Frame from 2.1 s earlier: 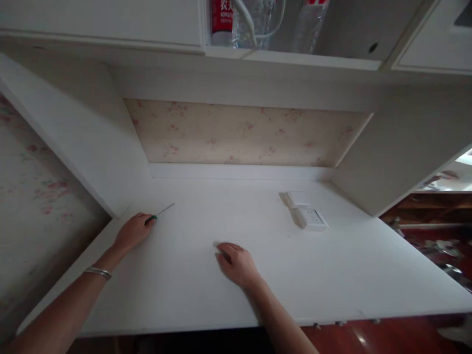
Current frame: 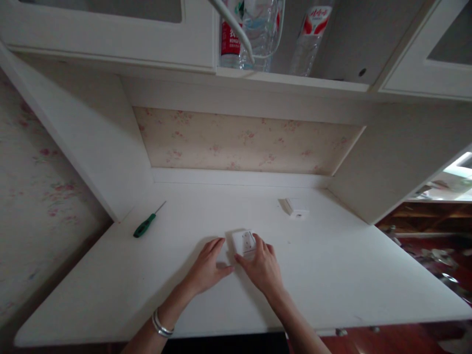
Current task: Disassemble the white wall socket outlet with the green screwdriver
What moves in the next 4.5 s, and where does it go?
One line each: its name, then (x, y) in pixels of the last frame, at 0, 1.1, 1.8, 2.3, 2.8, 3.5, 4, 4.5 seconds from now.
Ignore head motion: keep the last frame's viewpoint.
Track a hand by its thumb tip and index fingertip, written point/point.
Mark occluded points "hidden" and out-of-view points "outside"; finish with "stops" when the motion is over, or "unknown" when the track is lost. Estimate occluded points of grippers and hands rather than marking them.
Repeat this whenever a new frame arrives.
green-handled screwdriver: (150, 219) (150, 219) (150, 219) (150, 219) (155, 216) (213, 254) (265, 237) (250, 214)
white socket cover frame: (246, 242) (222, 243) (199, 219) (183, 201) (179, 197) stops
black-rimmed white socket module: (248, 242) (228, 247) (228, 245) (227, 244) (227, 244) (225, 241) stops
white socket back box: (243, 249) (228, 257) (228, 254) (227, 254) (226, 254) (224, 248) stops
left hand: (229, 268)/(226, 240) (218, 253)/(211, 230) (191, 221)/(192, 221) (183, 206)/(182, 206) (160, 220)/(155, 211) (202, 266)/(207, 268) (225, 258)/(222, 240) (223, 255)/(215, 226)
right hand: (239, 256)/(252, 235) (240, 262)/(238, 248) (241, 261)/(239, 247) (241, 259)/(238, 249) (242, 259)/(238, 250) (216, 292)/(203, 273) (260, 243)/(266, 229) (262, 196)/(252, 207)

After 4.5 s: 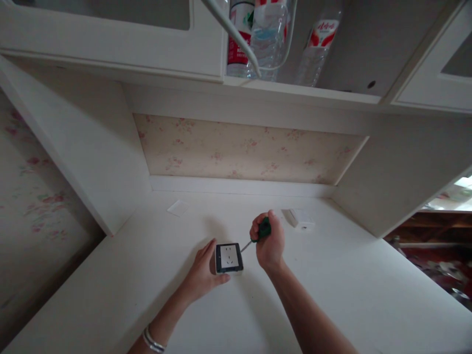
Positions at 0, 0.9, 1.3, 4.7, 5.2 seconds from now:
green-handled screwdriver: (260, 234) (240, 236) (241, 229) (240, 236) (241, 236)
right hand: (271, 212)/(260, 224) (240, 216)/(238, 224) (241, 203)/(238, 220) (242, 238)/(235, 233) (242, 235)/(236, 228)

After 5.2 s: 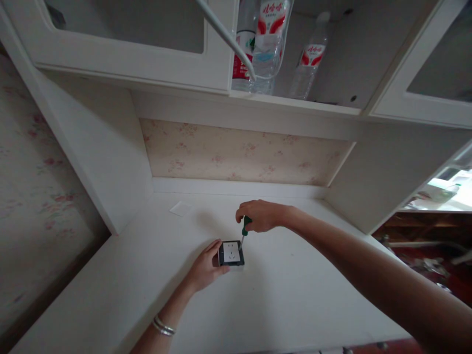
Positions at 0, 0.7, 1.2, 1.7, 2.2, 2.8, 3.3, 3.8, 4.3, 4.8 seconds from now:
right hand: (245, 229)/(239, 224) (240, 228)/(239, 220) (238, 230)/(238, 220) (240, 227)/(240, 218) (240, 220)/(240, 216) (240, 228)/(240, 219) (243, 225)/(239, 223) (241, 227)/(239, 219) (243, 224)/(237, 220) (239, 225)/(239, 219)

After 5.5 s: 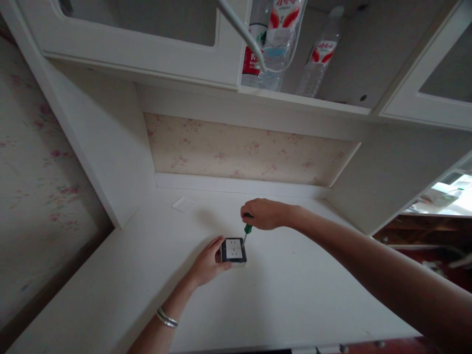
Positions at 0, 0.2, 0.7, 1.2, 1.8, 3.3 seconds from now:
green-handled screwdriver: (248, 228) (247, 225) (247, 230) (245, 228) (244, 234) (231, 231)
right hand: (246, 221)/(245, 222) (248, 229)/(241, 220) (247, 228)/(243, 225) (244, 232)/(242, 227) (241, 230)/(240, 224) (228, 221)/(236, 220)

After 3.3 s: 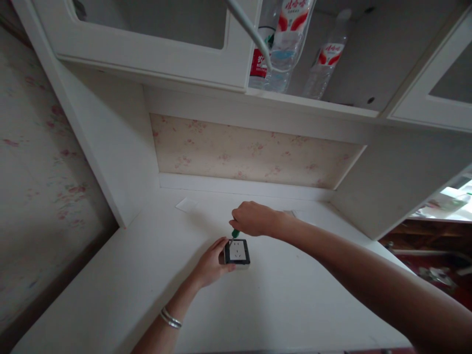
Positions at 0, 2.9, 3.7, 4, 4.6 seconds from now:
right hand: (233, 223)/(241, 222) (231, 229)/(232, 218) (233, 233)/(220, 224) (230, 222)/(229, 219) (232, 233)/(222, 225)

